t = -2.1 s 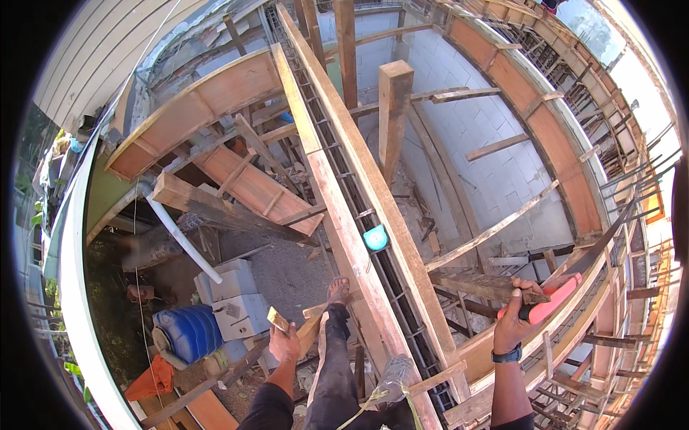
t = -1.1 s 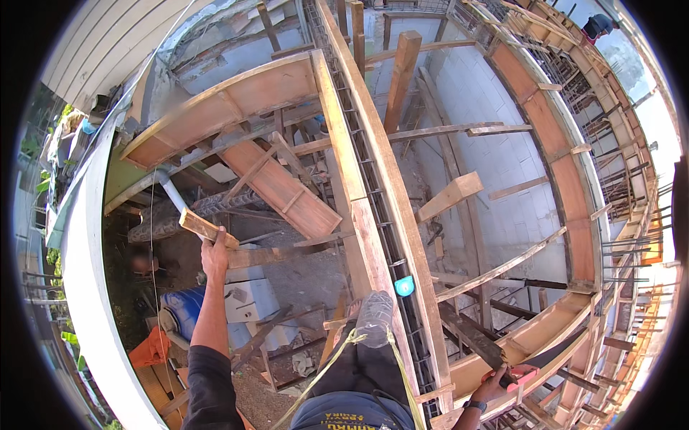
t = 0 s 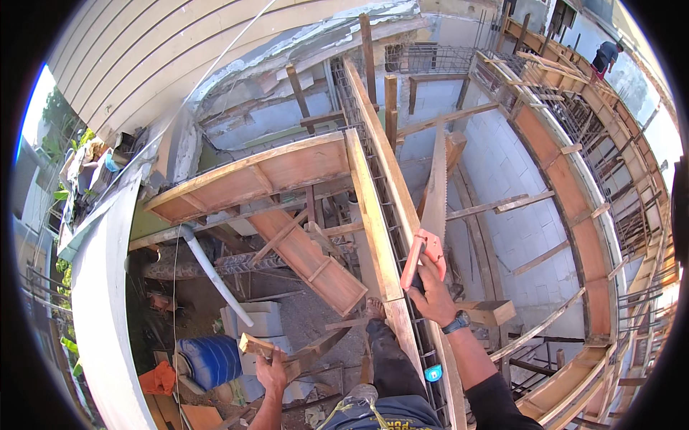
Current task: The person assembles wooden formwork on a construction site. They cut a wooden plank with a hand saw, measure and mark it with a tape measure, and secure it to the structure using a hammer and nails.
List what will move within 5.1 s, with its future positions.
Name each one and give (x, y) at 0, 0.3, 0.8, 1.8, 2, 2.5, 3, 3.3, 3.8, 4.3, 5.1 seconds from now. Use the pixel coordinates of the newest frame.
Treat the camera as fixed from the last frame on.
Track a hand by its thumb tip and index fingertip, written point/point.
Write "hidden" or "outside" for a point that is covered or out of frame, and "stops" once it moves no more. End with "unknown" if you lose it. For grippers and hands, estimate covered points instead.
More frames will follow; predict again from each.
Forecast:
hand saw with red handle: (433, 215) (384, 182) (379, 159) (373, 168) stops
blue and pink tape measure: (433, 373) (433, 373) (433, 373) (433, 373) (433, 373) (432, 377) (434, 378) (489, 371) (527, 293) stops
short wooden blocks: (259, 346) hidden hidden hidden hidden (233, 361) (238, 349) (237, 340) (239, 329) (243, 341) (241, 340)
left hand: (277, 349)/(271, 349) (272, 329)/(269, 330) (266, 302)/(264, 306) (263, 328)/(261, 330) (260, 335)/(257, 337) (247, 356)/(247, 355) (252, 353)/(253, 352) (251, 341)/(251, 340) (254, 328)/(247, 331) (261, 337)/(251, 340) (259, 336)/(251, 339)
right hand: (411, 290)/(418, 263) (371, 228)/(376, 217) (362, 190)/(368, 182) (423, 331)/(426, 332) (424, 379)/(435, 386) (430, 374)/(445, 384) (433, 373)/(438, 382) (489, 371)/(490, 368) (520, 287)/(533, 294) (522, 286)/(535, 291) (519, 291)/(535, 296)

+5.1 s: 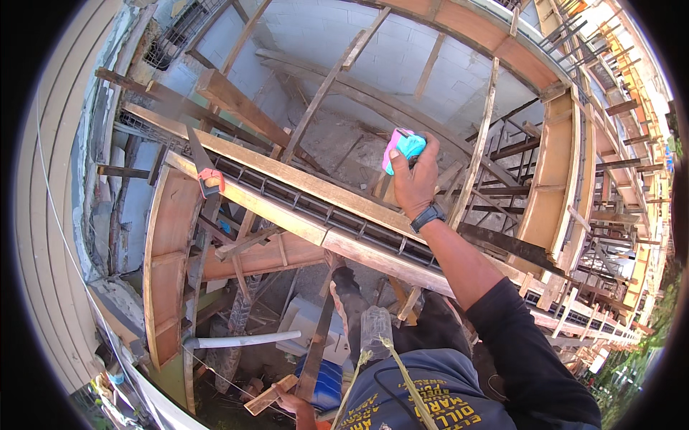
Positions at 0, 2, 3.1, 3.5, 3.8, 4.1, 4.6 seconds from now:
blue and pink tape measure: (403, 149) (447, 363) (451, 365) (454, 354) (451, 354) stops
short wooden blocks: (270, 395) (392, 247) (448, 269) (445, 269) (447, 268) stops
left hand: (273, 382)/(277, 384) (388, 267)/(385, 259) (448, 280)/(444, 274) (443, 278)/(442, 271) (449, 276)/(444, 270) (451, 277)/(444, 273) (451, 274)/(441, 268)
right hand: (392, 152)/(423, 134) (453, 363)/(453, 364) (458, 363)/(457, 362) (460, 351)/(460, 349) (457, 351)/(458, 349) (452, 351)/(455, 350) (451, 347)/(456, 346)

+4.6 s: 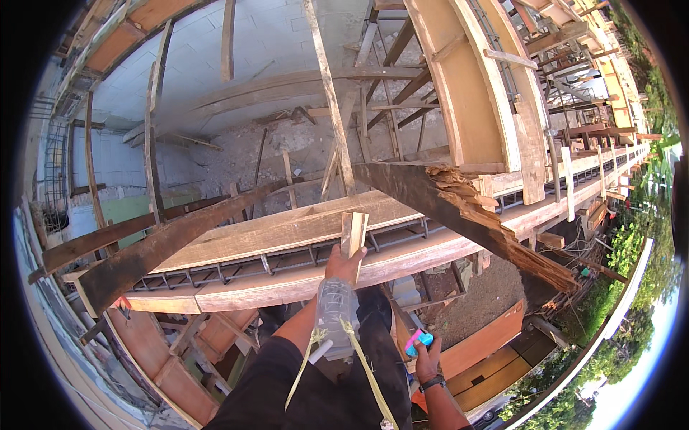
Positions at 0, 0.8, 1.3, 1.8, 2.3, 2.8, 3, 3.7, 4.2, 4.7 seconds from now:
blue and pink tape measure: (419, 342) (410, 335) (450, 277) (506, 249) (526, 194) (517, 176) stops
short wooden blocks: (354, 239) (284, 154) hidden hidden hidden hidden hidden hidden hidden hidden
long narrow wooden strip: hidden hidden (541, 159) (541, 159) (541, 159) (541, 159) (541, 159) (541, 159) (535, 151) (556, 159)
left hand: (361, 252)/(350, 246) (290, 175)/(265, 166) (377, 262)/(365, 237) (416, 227)/(417, 188) (408, 239)/(405, 181) (401, 241)/(399, 184) (399, 242)/(399, 184) (395, 241)/(395, 186) stops
right hand: (416, 342)/(427, 333) (404, 332)/(415, 326) (443, 272)/(452, 270) (504, 246)/(494, 238) (525, 190)/(517, 189) (514, 173)/(514, 175) (515, 174)/(517, 175) (534, 199)/(544, 198) (533, 197)/(540, 193) (557, 201)/(560, 201)

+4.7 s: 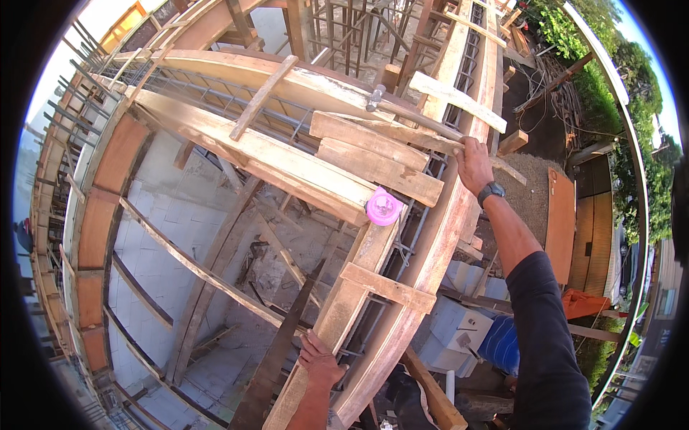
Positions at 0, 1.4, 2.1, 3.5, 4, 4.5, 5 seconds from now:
long narrow wooden strip: (398, 131) (402, 409) outside (332, 404) (334, 403) (335, 402) (348, 404)
left hand: (347, 366)/(306, 333) (363, 412)/(369, 386) outside (366, 422)/(369, 415) (364, 422)/(368, 416) (364, 422)/(368, 415) (370, 429)/(368, 421)
right hand: (460, 151)/(464, 143) outside outside (375, 424)/(383, 420) (375, 423)/(382, 418) (375, 421)/(382, 421) (378, 417)/(382, 415)

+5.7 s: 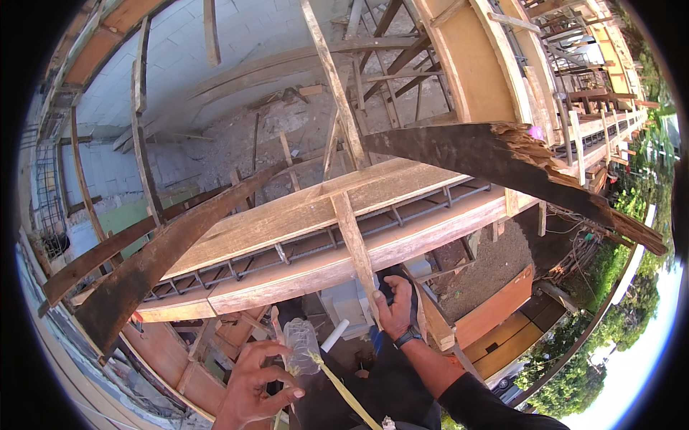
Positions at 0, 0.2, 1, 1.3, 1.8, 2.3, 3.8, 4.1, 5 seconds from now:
left hand: (295, 389)/(292, 373) (292, 374)/(297, 352) (300, 387)/(300, 368) (314, 386)/(313, 371) (319, 386)/(318, 380) (315, 386)/(320, 376) (322, 400)/(326, 388) (322, 404)/(326, 395) (267, 384)/(255, 373)
right hand: (373, 293)/(383, 281) (320, 315)/(313, 306) (312, 327)/(307, 323) (322, 333)/(315, 329) (319, 340)/(314, 335) (317, 344)/(312, 341) (318, 355)/(313, 349) (317, 354)/(310, 350) (309, 345)/(301, 343)

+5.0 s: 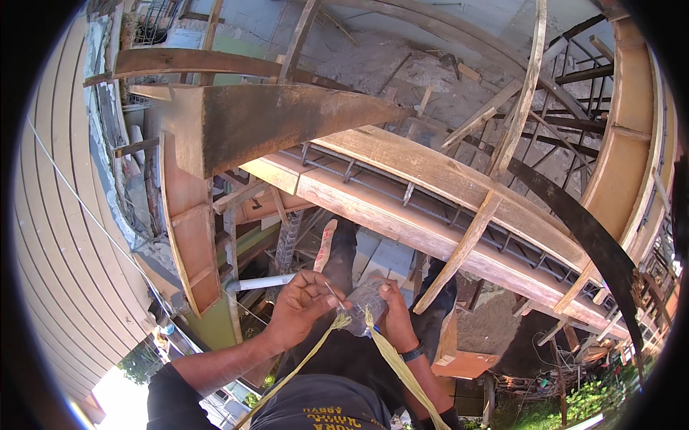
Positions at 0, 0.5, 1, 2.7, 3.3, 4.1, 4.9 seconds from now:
hammer with wooden handle: (629, 287) (629, 287) (629, 287) (631, 278) (579, 321) (503, 304) (503, 275)
metal nail: (335, 296) (408, 281) (478, 261) hidden hidden (458, 203) (486, 198)
left hand: (333, 301)/(329, 283) (421, 262)/(437, 243) (483, 262)/(489, 239) (571, 226)/(560, 225) (577, 224)/(569, 220) (465, 208)/(462, 204) (488, 203)/(491, 199)
right hand: (382, 288)/(371, 279) (410, 284)/(394, 272) (546, 287)/(539, 282) (613, 298)/(615, 301) (550, 322)/(547, 326) (464, 311)/(464, 315) (464, 299)/(470, 298)

